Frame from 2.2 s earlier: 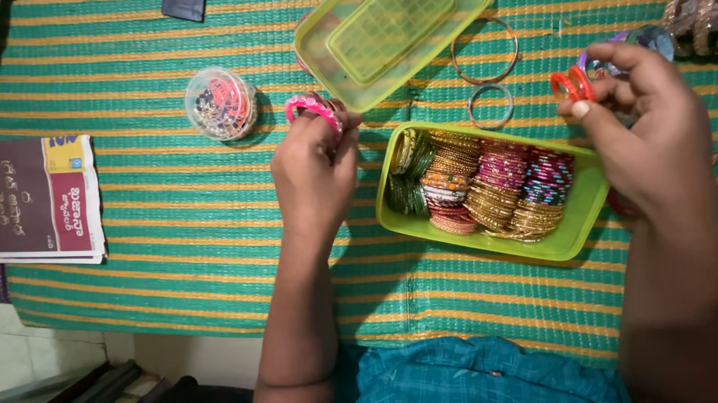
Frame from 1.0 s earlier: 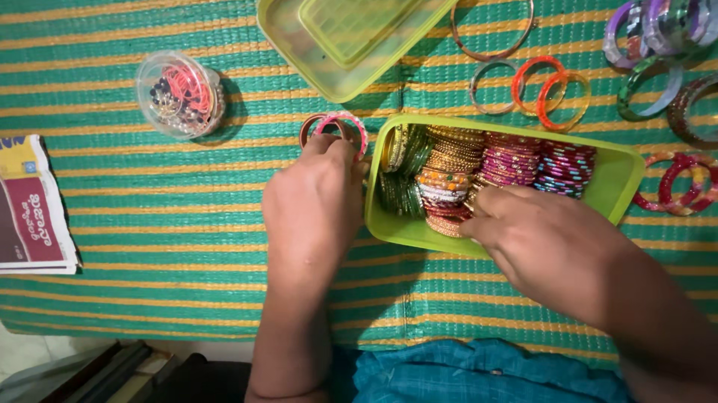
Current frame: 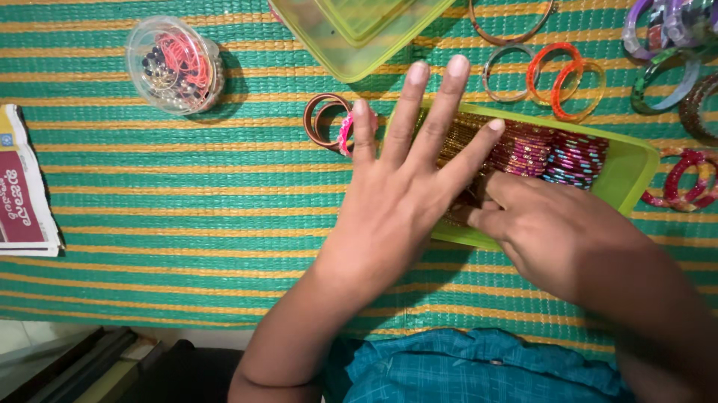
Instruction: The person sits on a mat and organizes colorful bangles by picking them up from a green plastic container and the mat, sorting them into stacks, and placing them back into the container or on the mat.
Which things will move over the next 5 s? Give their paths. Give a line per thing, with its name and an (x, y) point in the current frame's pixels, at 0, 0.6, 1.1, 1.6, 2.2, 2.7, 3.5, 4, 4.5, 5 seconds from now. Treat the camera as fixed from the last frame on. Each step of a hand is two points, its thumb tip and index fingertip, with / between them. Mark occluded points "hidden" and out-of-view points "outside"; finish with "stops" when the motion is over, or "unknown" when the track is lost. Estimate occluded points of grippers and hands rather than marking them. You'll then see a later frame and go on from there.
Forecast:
pair of peach studded bangles: hidden hidden hidden (514, 217) (517, 203) (499, 213) (465, 179) (329, 121) (294, 102) (286, 99)
left hand: (450, 180)/(496, 118) (448, 177)/(484, 126) (446, 175)/(486, 125) (435, 174)/(481, 124) (483, 205)/(504, 165) (472, 195)/(484, 173) (449, 166)/(459, 148) (354, 131)/(346, 125) (311, 100)/(292, 97) (315, 94)/(279, 98)
right hand: (494, 240)/(474, 220) (509, 230)/(473, 218) (476, 240)/(481, 232) (548, 261)/(541, 244) (539, 246)/(528, 228) (558, 221)/(530, 209) (536, 203)/(512, 192) (576, 195)/(557, 172) (589, 175)/(590, 158) (557, 193)/(556, 162)

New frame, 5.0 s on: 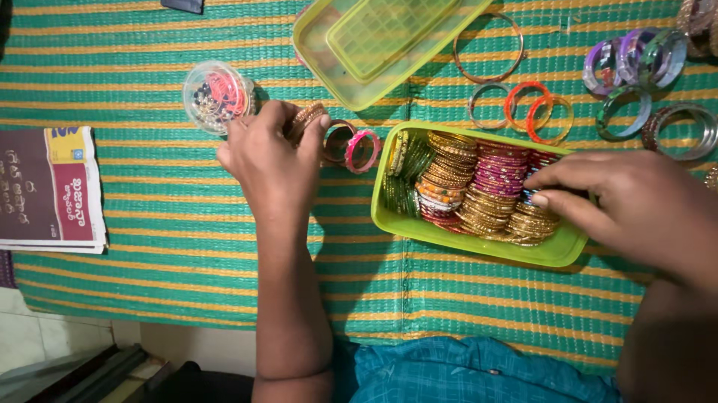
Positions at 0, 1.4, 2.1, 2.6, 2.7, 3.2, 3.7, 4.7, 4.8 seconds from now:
pair of peach studded bangles: (304, 122) (377, 177) (305, 247) (251, 155) (244, 127) outside outside hidden hidden
left hand: (327, 119)/(299, 121) (388, 197)/(382, 207) (338, 270)/(312, 261) (257, 170)/(267, 150) (261, 136)/(253, 135) outside (521, 294)/(545, 288) (510, 263)/(516, 218) (519, 296)/(529, 234)
right hand: (530, 203)/(529, 179) (512, 184)/(500, 170) (498, 151)/(492, 134) (500, 152)/(494, 136) (502, 156)/(494, 139) (517, 154)/(506, 137) (565, 146)/(554, 124) (590, 209)/(579, 189) (592, 217)/(580, 199)

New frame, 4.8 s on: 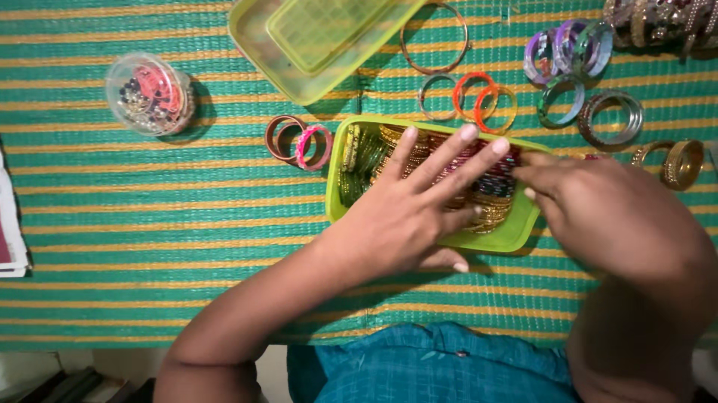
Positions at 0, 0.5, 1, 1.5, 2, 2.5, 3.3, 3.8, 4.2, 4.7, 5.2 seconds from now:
few thin gold bangles: hidden hidden hidden hidden (481, 224) (481, 224) (481, 224) (480, 225) (479, 226) (484, 236) (543, 265)
left hand: (467, 275)/(475, 215) (467, 295)/(435, 236) (472, 295)/(498, 223) (478, 299)/(449, 242) (478, 288)/(466, 224) (468, 283)/(454, 231) (465, 275)/(467, 212) (461, 274)/(466, 214) (463, 275)/(462, 217) (478, 279)/(444, 225) (480, 268)/(456, 220)
right hand: (533, 195)/(522, 179) (545, 196)/(521, 170) (532, 199)/(524, 180) (533, 268)/(503, 241) (525, 262)/(500, 232) (520, 254)/(499, 219) (504, 252)/(498, 211) (496, 250)/(491, 211) (491, 251)/(489, 216) (484, 256)/(495, 242) (551, 289)/(549, 277)

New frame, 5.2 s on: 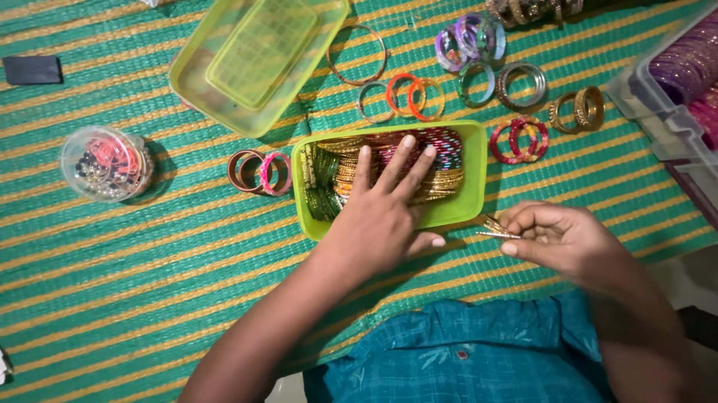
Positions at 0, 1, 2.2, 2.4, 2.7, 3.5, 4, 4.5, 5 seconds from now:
left hand: (445, 246)/(415, 212) (403, 178)/(394, 169) (342, 169)/(335, 172) (359, 197)/(350, 189) (362, 205)/(360, 187) (339, 191)/(348, 172) (303, 148)/(273, 135) (301, 143)/(280, 144) (310, 143)/(299, 140)
right hand: (511, 249)/(506, 239) (479, 186)/(471, 168) (437, 214)/(432, 187) (416, 219)/(414, 192) (401, 208)/(410, 188) (424, 229)/(420, 213) (387, 232)/(397, 218) (410, 207)/(408, 193) (430, 184)/(418, 151)

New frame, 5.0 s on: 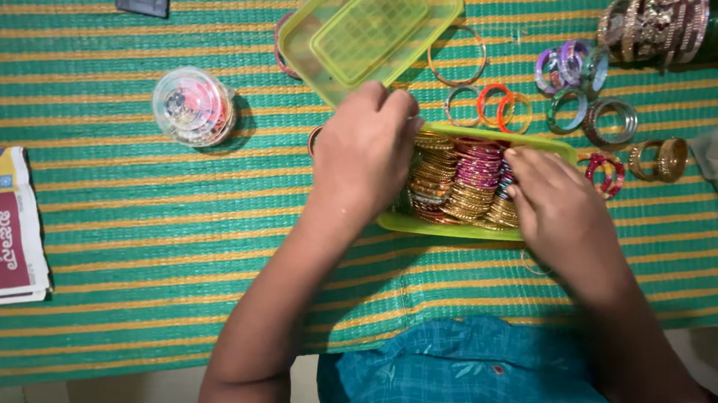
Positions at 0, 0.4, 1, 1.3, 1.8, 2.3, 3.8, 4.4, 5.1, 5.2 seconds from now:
maroon and blue striped bangle stack: (508, 177) (508, 177) (521, 168) (520, 169) (523, 169) (524, 167) (532, 279) (459, 187) stops
gold bangle stack: (504, 213) (504, 213) (504, 213) (504, 213) (504, 213) (504, 213) (504, 213) (504, 213) (504, 193) (504, 192)
left hand: (417, 119)/(408, 113) (479, 209)/(486, 198) (519, 289)/(516, 269) (517, 281)/(509, 267) (525, 281)/(521, 267) (522, 283)/(520, 271) (565, 293)/(586, 241) (496, 172)/(496, 143) (500, 182)/(518, 152) (501, 184)/(519, 153)
right hand: (512, 188)/(509, 153) (549, 174)/(544, 145) (533, 194)/(504, 133) (525, 204)/(506, 134) (529, 204)/(516, 141) (535, 201)/(517, 138) (544, 332)/(532, 206) (571, 197)/(547, 178) (515, 211)/(513, 156) (513, 214)/(520, 159)

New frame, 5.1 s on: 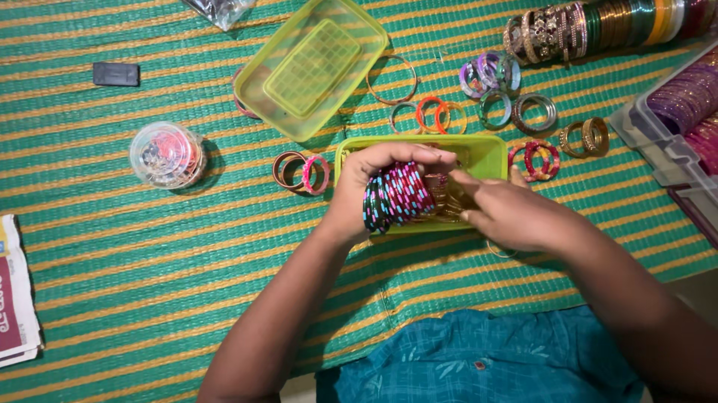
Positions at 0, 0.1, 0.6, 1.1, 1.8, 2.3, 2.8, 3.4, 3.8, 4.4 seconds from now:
maroon and blue striped bangle stack: (397, 197) (398, 197) (396, 197) (417, 243) (417, 249) (410, 246) (346, 193) (339, 181) stops
gold bangle stack: (452, 201) (453, 201) (467, 208) (505, 190) (502, 194) (465, 190) (386, 137) (379, 130) (371, 129) (372, 135)
left hand: (426, 185)/(433, 158) (427, 186)/(434, 159) (417, 170)/(426, 163) (451, 234)/(464, 232) (437, 249)/(446, 240) (429, 239)/(441, 233) (357, 173)/(363, 159) (350, 162)/(373, 122) (343, 158)/(370, 115) (350, 160)/(376, 120)
right hand: (465, 216)/(454, 170) (465, 219)/(461, 172) (475, 226)/(457, 168) (518, 219)/(540, 151) (527, 228)/(545, 158) (526, 217)/(535, 162) (491, 172)/(489, 160) (452, 167)/(451, 156) (440, 170)/(432, 152) (454, 172)/(444, 164)

